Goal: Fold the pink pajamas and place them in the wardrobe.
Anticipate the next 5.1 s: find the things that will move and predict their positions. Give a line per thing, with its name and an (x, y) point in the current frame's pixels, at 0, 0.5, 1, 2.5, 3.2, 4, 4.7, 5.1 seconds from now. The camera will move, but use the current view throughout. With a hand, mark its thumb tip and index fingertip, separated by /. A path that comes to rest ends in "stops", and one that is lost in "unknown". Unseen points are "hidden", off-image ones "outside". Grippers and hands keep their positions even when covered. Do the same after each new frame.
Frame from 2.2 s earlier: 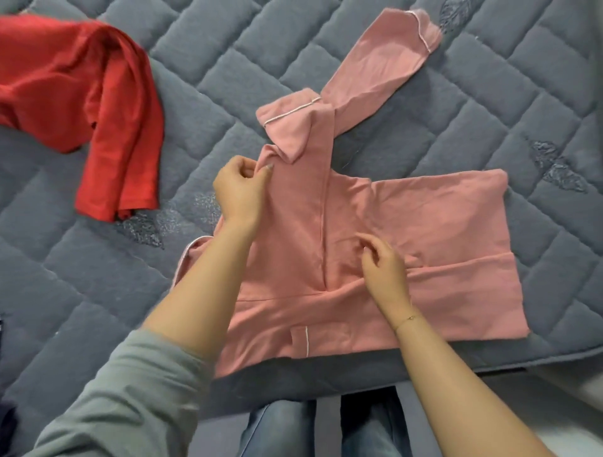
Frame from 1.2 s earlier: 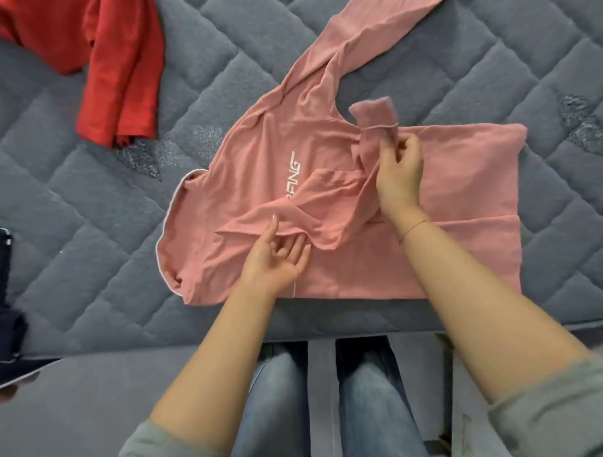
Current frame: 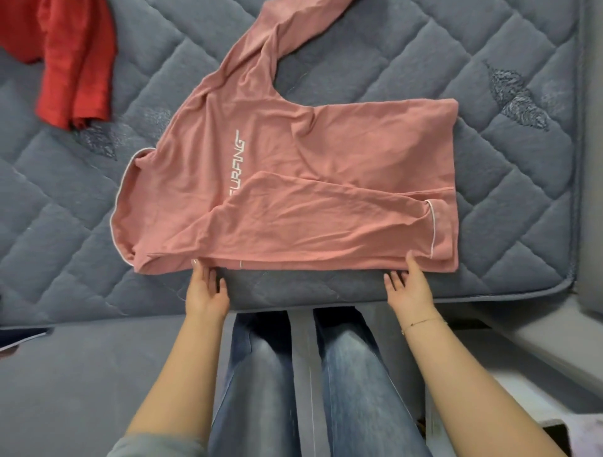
pink pajama top: (287, 184) (286, 190) (283, 190) (291, 209) (332, 229) (351, 208) (335, 216) (345, 210)
left hand: (200, 257)/(209, 258) (165, 269)/(171, 273) (279, 255)/(284, 249) (281, 214)/(287, 207) (428, 146)/(399, 172) (498, 147)/(508, 150) (457, 159)/(455, 151) (439, 149)/(452, 140)
right hand: (405, 250)/(403, 261) (439, 239)/(435, 241) (379, 254)/(379, 253) (454, 218)/(439, 196) (440, 260)/(435, 269) (461, 245)/(455, 230) (454, 245)/(448, 245) (467, 232)/(477, 230)

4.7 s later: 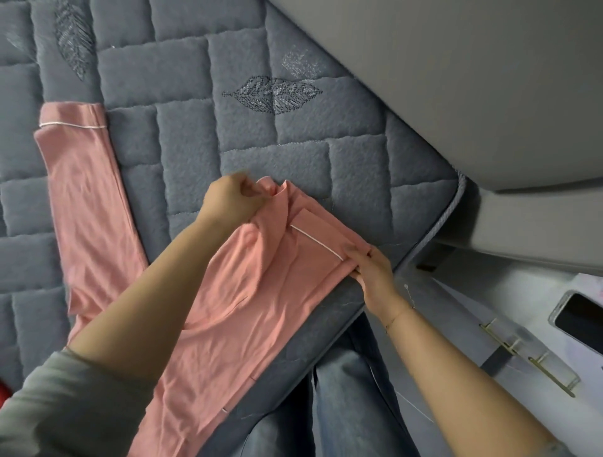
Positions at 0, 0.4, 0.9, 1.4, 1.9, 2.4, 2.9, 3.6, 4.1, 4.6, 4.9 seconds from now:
pink pajama top: (221, 330) (218, 326) (211, 325) (218, 322) (190, 344) (193, 343) (186, 333) (129, 359) (158, 383) (189, 362) (179, 372)
left hand: (268, 195)/(257, 194) (251, 197)/(256, 178) (279, 178)/(279, 177) (268, 180)/(266, 174) (271, 280)/(247, 253) (205, 273)/(201, 280) (144, 273)/(141, 266) (95, 339)/(94, 344) outside (100, 407)/(93, 410) (103, 428)/(84, 405)
right hand: (342, 246)/(343, 242) (331, 240)/(339, 229) (329, 221)/(335, 227) (323, 235)/(339, 235) (279, 239)/(263, 212) (250, 222)/(281, 195) (230, 189)/(230, 177) (42, 161)/(48, 178) (185, 352)/(163, 344) (206, 343)/(217, 333) (219, 362)/(218, 346)

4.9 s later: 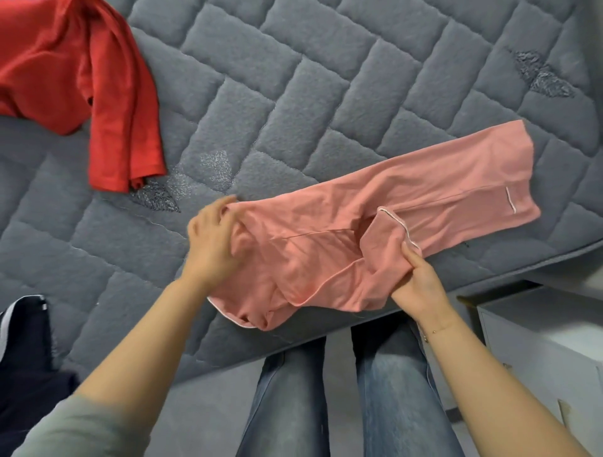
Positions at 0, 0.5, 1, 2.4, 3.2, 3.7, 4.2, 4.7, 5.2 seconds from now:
pink pajama top: (353, 231) (363, 239) (374, 225) (400, 211) (344, 234) (295, 248) (289, 252) (284, 253) (298, 248)
left hand: (245, 240)/(245, 209) (304, 300)/(312, 286) (325, 206)/(321, 206) (472, 160)/(502, 166) (404, 187)/(390, 178) (252, 245)/(241, 235) (250, 262)/(224, 255) (223, 218)/(209, 231) (229, 303)/(228, 306)
right hand: (399, 242)/(389, 232) (504, 295)/(469, 264) (516, 185)/(508, 180) (538, 127)/(496, 162) (450, 197)/(447, 166) (325, 232)/(320, 200) (313, 244)/(301, 215) (280, 260)/(282, 210) (287, 326)/(263, 275)

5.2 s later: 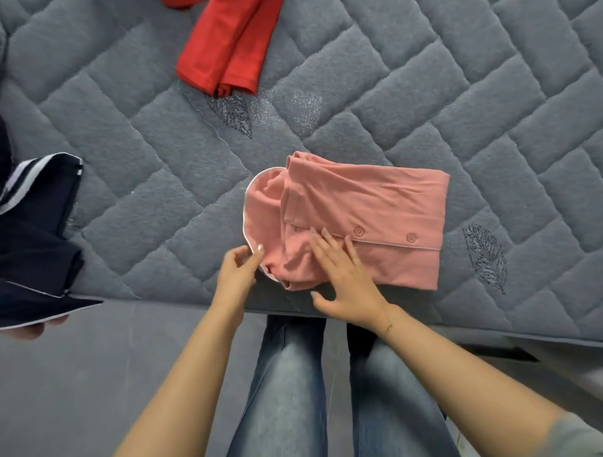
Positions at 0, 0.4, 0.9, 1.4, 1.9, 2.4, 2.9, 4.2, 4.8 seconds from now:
pink pajama top: (349, 224) (354, 221) (392, 239) (399, 199) (395, 206) (413, 204) (407, 203) (403, 201) (402, 200)
left hand: (264, 247)/(258, 250) (248, 237)/(267, 237) (311, 284)/(308, 238) (362, 247)/(346, 241) (345, 250)/(329, 237) (358, 142)/(356, 168) (378, 114)/(370, 97) (367, 120)/(359, 113) (352, 143)/(357, 148)
right hand: (311, 293)/(310, 235) (305, 272)/(297, 238) (466, 240)/(456, 227) (457, 202)/(451, 202) (446, 261)/(444, 252) (474, 150)/(492, 165) (463, 139)/(459, 142) (448, 137)/(466, 152) (448, 149)/(448, 149)

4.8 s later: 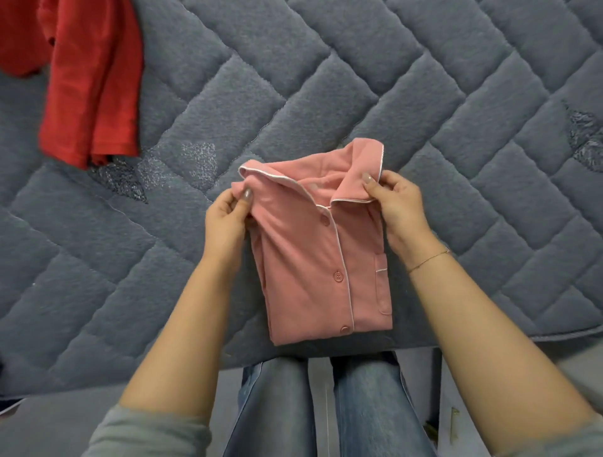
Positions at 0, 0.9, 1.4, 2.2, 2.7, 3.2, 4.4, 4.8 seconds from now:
pink pajama top: (318, 245) (329, 280) hidden hidden hidden hidden hidden hidden
left hand: (252, 192)/(257, 199) (259, 259)/(260, 249) unknown
right hand: (360, 179)/(359, 179) (361, 216)/(343, 204) unknown

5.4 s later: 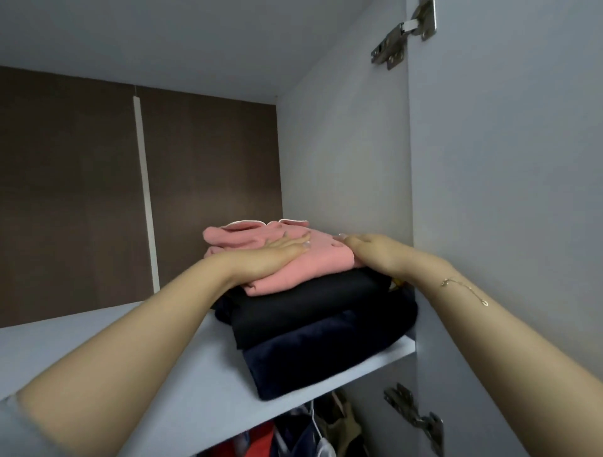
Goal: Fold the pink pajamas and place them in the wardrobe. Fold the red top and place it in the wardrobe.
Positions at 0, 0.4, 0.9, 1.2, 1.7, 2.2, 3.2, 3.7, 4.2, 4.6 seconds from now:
pink pajama top: (287, 254) (303, 247) (303, 247) hidden hidden hidden hidden hidden hidden hidden
left hand: (283, 307)/(248, 303) (330, 327)/(343, 298) unknown
right hand: (339, 236)/(333, 243) (460, 325)/(429, 311) unknown

